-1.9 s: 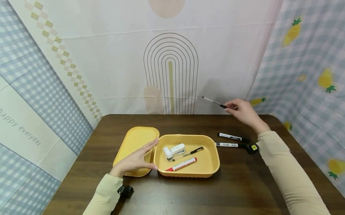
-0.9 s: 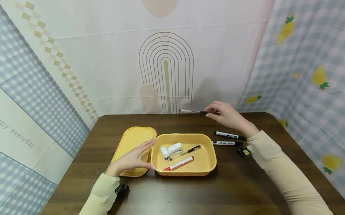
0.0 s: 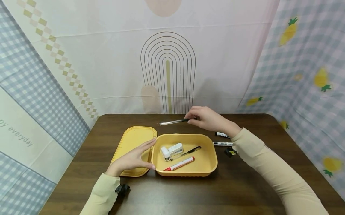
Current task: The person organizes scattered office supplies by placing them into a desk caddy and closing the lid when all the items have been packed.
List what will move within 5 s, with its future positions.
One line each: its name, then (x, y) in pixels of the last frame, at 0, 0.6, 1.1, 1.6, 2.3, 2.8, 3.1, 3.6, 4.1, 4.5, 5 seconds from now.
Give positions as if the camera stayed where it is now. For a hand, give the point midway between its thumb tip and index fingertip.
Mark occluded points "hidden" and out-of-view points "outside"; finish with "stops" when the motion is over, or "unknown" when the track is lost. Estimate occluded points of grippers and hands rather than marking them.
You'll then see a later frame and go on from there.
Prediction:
clear gel pen with black grip: (178, 121) (170, 132) (168, 141) (168, 145) (170, 145) (171, 149) stops
right hand: (188, 121) (179, 130) (177, 138) (177, 142) (179, 142) (180, 145) (180, 146) (180, 145) (180, 142) (182, 138) (185, 130)

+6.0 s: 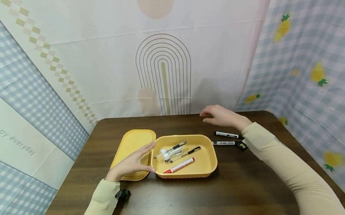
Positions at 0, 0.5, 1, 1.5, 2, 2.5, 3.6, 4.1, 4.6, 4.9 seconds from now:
white marker with black cap: (227, 143) (227, 143) (227, 143) (227, 143) (227, 143) (228, 143) (227, 144) (227, 144) (225, 136) (225, 130)
right hand: (203, 119) (220, 115) (227, 120) (228, 129) (228, 136) (227, 139) (225, 145) (224, 144) (226, 137) (227, 131)

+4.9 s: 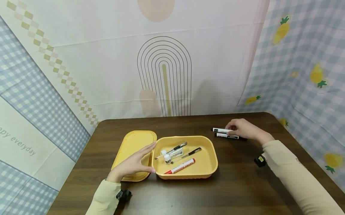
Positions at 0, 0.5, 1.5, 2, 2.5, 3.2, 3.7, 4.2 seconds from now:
white marker with black cap: (225, 131) (226, 122) (203, 117) (185, 117) (178, 126) (176, 142) (178, 149) (179, 152)
right hand: (227, 132) (226, 123) (203, 120) (187, 120) (180, 128) (180, 142) (182, 149) (183, 153)

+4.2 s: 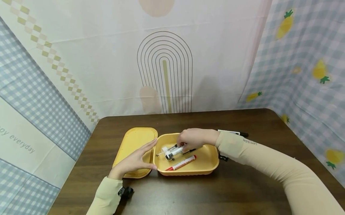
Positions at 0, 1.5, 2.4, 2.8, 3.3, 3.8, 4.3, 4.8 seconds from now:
white marker with black cap: (180, 149) (185, 160) stops
right hand: (184, 150) (183, 153) (183, 136) (190, 126) (203, 120) (213, 119) (220, 120) (225, 127)

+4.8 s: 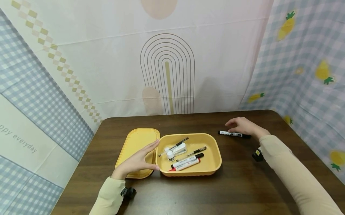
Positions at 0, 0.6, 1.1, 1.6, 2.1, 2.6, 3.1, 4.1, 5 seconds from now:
white marker with black cap: (234, 134) (233, 134) (233, 134) (233, 134) (232, 134) (231, 134) (228, 131) (219, 117) (203, 116)
right hand: (227, 128) (231, 133) (236, 135) (236, 136) (235, 135) (234, 135) (231, 132) (223, 118) (207, 117)

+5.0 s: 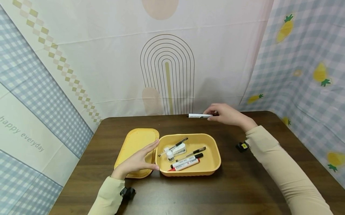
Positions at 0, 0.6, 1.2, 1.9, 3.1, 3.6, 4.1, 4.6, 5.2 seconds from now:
white marker with black cap: (203, 116) (188, 121) (180, 130) (177, 140) (175, 156) (175, 156) (178, 160) stops
right hand: (206, 118) (193, 122) (185, 130) (182, 139) (179, 153) (178, 154) (178, 153) (179, 151) (178, 147)

